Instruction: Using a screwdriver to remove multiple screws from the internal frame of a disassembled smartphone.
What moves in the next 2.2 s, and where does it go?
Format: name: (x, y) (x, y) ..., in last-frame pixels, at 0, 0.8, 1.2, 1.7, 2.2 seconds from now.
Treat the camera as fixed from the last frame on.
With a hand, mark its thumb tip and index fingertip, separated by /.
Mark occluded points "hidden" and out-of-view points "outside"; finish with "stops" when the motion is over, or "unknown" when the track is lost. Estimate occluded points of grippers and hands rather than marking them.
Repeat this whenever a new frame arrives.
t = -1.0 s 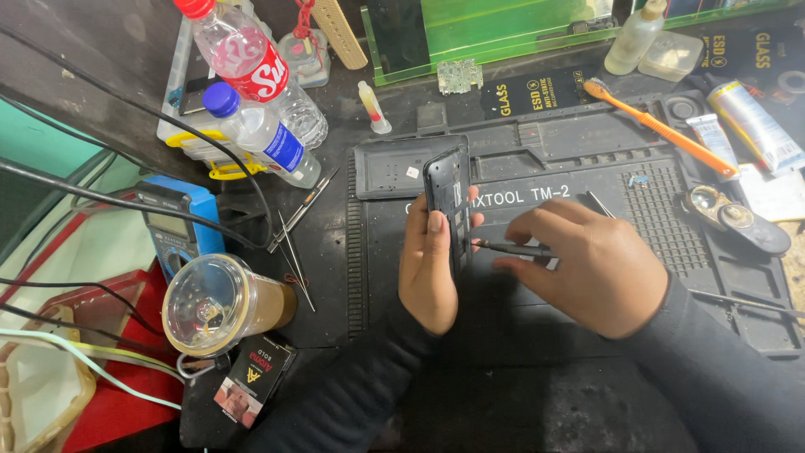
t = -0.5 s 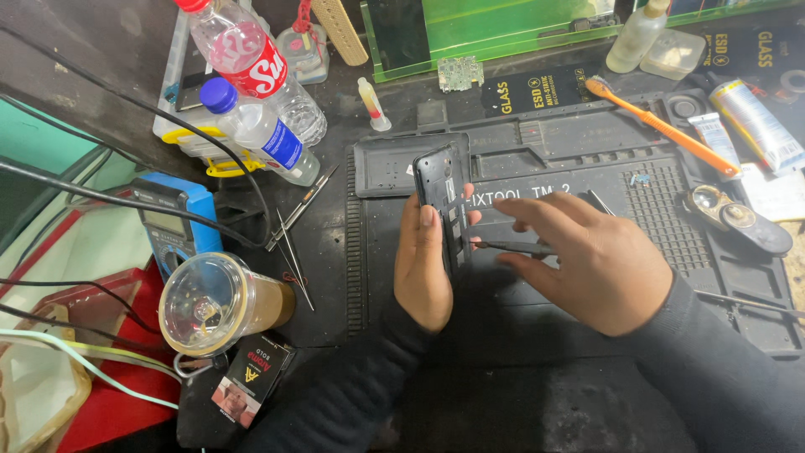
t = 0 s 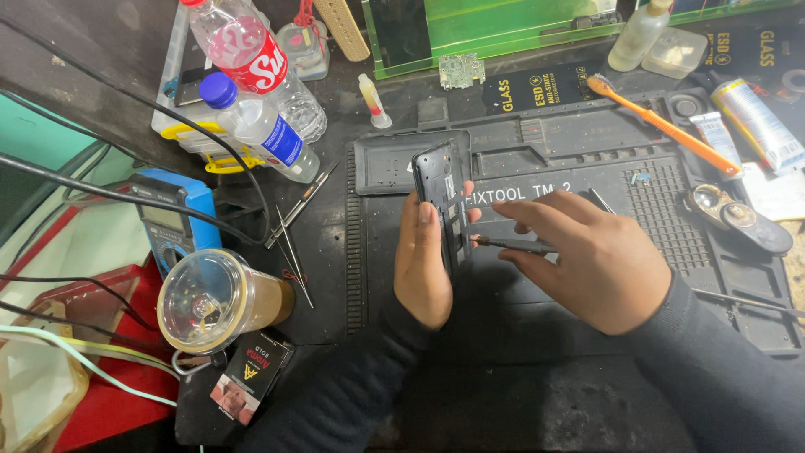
disassembled black smartphone: (443, 205) (444, 205) (432, 204) (455, 222) (498, 239)
black precision screwdriver: (522, 245) (523, 245) (535, 238) (538, 211) (535, 213)
left hand: (425, 208)/(449, 181) (424, 205)/(451, 178) (406, 196)/(436, 179) (425, 195)/(455, 196) (504, 243)/(496, 206)
right hand: (508, 253)/(503, 212) (510, 256)/(510, 232) (520, 236)/(525, 234) (562, 193)/(551, 231) (555, 203)/(547, 225)

